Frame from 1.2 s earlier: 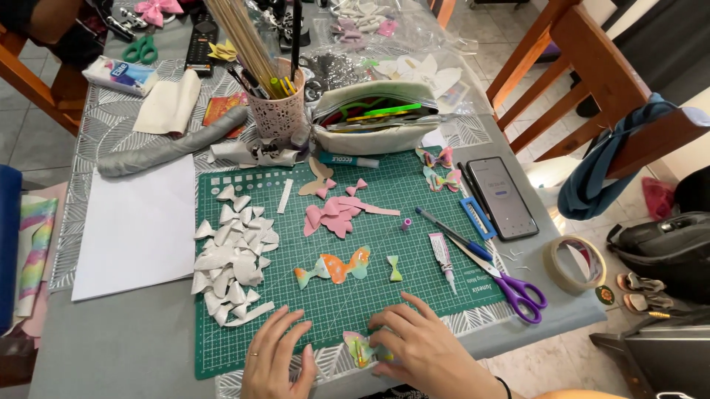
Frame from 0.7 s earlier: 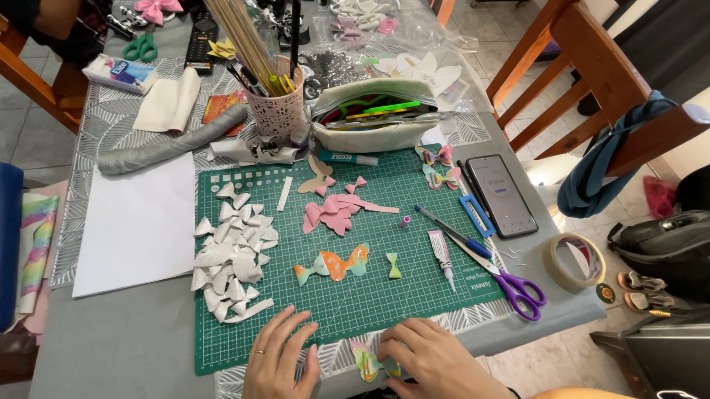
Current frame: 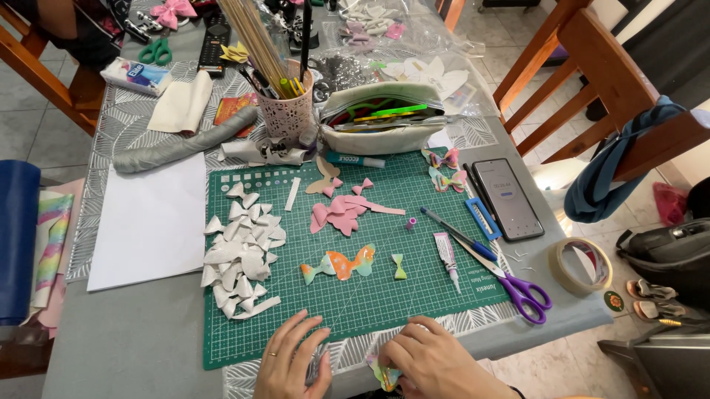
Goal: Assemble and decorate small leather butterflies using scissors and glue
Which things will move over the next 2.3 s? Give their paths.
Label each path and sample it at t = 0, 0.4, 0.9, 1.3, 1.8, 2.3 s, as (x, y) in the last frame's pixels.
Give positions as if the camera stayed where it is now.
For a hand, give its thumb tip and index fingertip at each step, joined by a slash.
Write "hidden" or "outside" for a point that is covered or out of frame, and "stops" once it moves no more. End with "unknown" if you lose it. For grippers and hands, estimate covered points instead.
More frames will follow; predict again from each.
pastel multicolored leather butterfly bow: (387, 374) (439, 267) (444, 158) (442, 154) stops
left hand: (325, 353)/(328, 331) (328, 355)/(329, 329) (329, 350)/(329, 324) (325, 348)/(326, 322) (310, 282)/(302, 257) (319, 274)/(316, 251)
right hand: (409, 370)/(391, 361) (446, 280)/(437, 261) (452, 168)/(449, 154) (448, 161)/(451, 150) (435, 306)/(431, 308) (358, 280)/(349, 249)

